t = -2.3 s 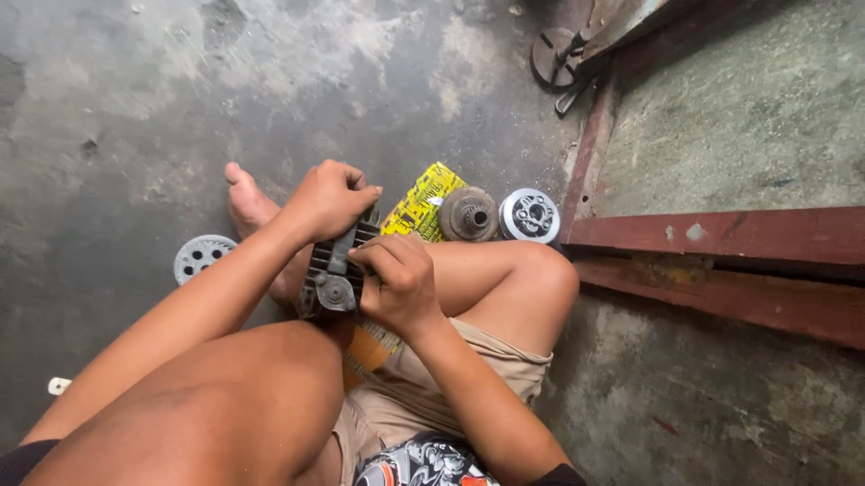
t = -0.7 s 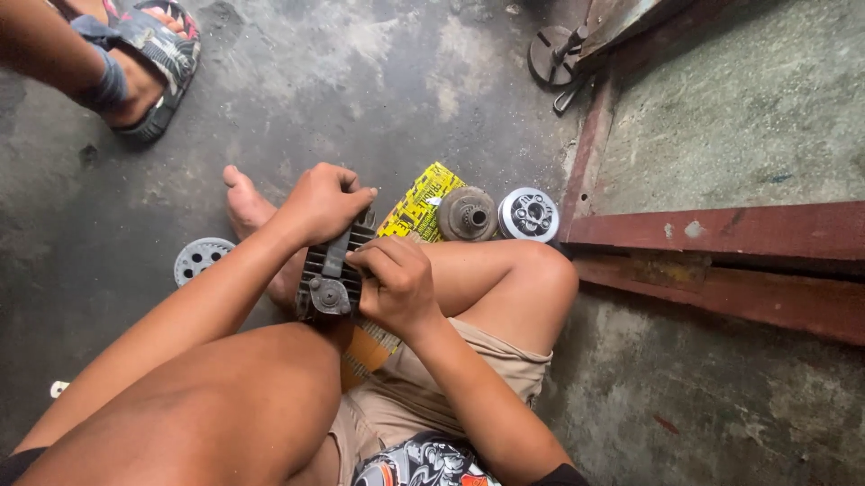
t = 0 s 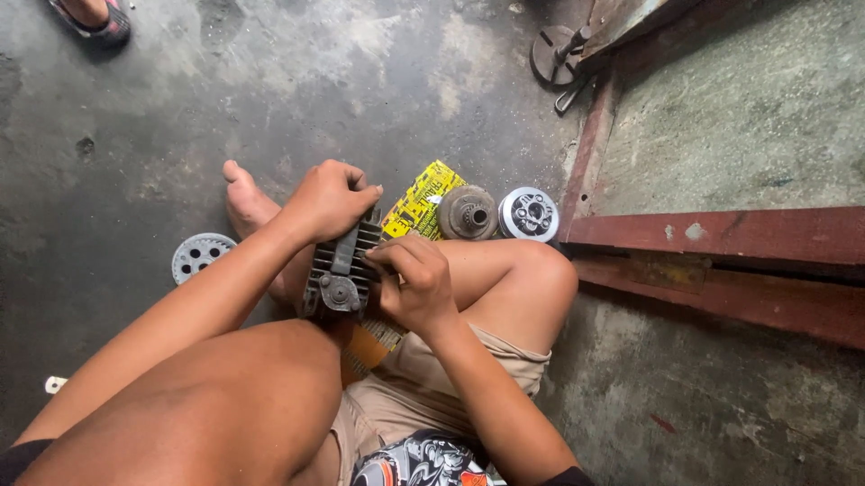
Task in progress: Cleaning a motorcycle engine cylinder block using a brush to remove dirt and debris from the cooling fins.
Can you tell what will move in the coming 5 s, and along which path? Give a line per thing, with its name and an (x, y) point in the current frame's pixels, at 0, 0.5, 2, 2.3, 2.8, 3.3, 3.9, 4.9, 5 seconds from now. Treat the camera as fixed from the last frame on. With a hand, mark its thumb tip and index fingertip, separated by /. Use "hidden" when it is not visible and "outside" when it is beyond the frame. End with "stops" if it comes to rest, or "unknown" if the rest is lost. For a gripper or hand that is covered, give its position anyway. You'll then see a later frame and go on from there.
small cleaning brush: (372, 261) (356, 258) (357, 259) (370, 259) (368, 258) (359, 258) (347, 260) (347, 261) (354, 259)
right hand: (373, 256)/(371, 259) (361, 250)/(352, 255) (366, 250)/(354, 257) (378, 253)/(370, 258) (381, 252)/(368, 257) (375, 251)/(359, 257) (363, 251)/(346, 259) (355, 252)/(345, 261) (365, 253)/(352, 259)

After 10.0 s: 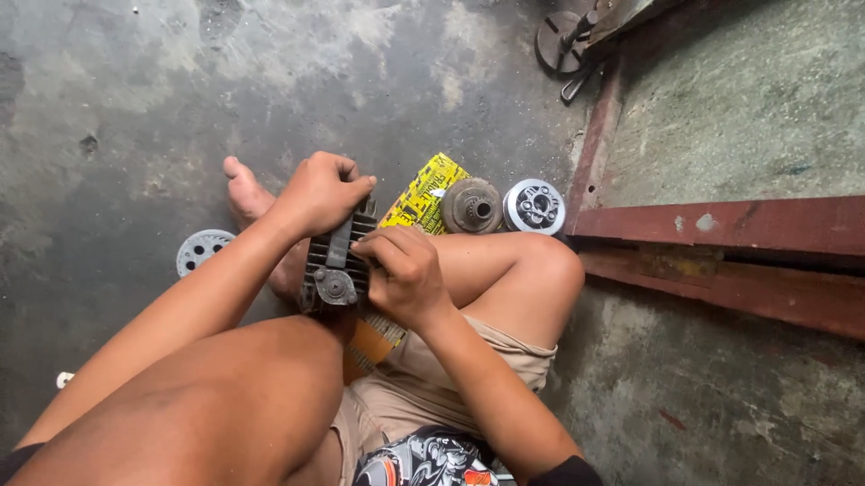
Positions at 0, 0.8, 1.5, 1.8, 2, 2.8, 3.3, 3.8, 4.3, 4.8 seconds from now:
right hand: (369, 243)/(356, 252) (363, 241)/(345, 250) (370, 247)/(360, 253) (362, 243)/(347, 252) (362, 247)/(354, 253) (363, 241)/(353, 250) (372, 248)/(364, 252) (366, 247)/(354, 250) (351, 244)/(343, 250) (361, 247)/(356, 251)

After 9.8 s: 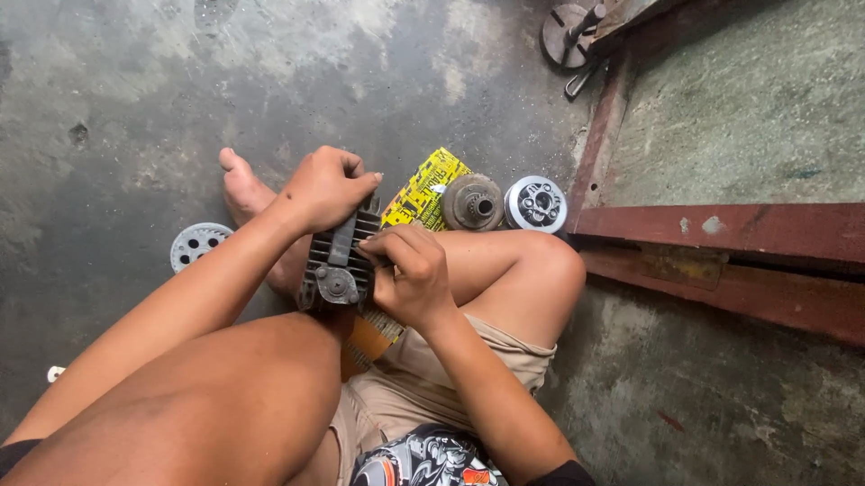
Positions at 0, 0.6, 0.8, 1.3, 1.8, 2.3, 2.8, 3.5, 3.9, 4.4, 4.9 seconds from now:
right hand: (370, 245)/(363, 251) (368, 243)/(361, 248) (361, 244)/(350, 250) (359, 243)/(359, 249) (357, 239)/(356, 250) (364, 245)/(362, 250) (365, 243)/(364, 251) (368, 242)/(367, 250) (354, 239)/(348, 248) (364, 241)/(361, 248) (361, 238)/(361, 247)

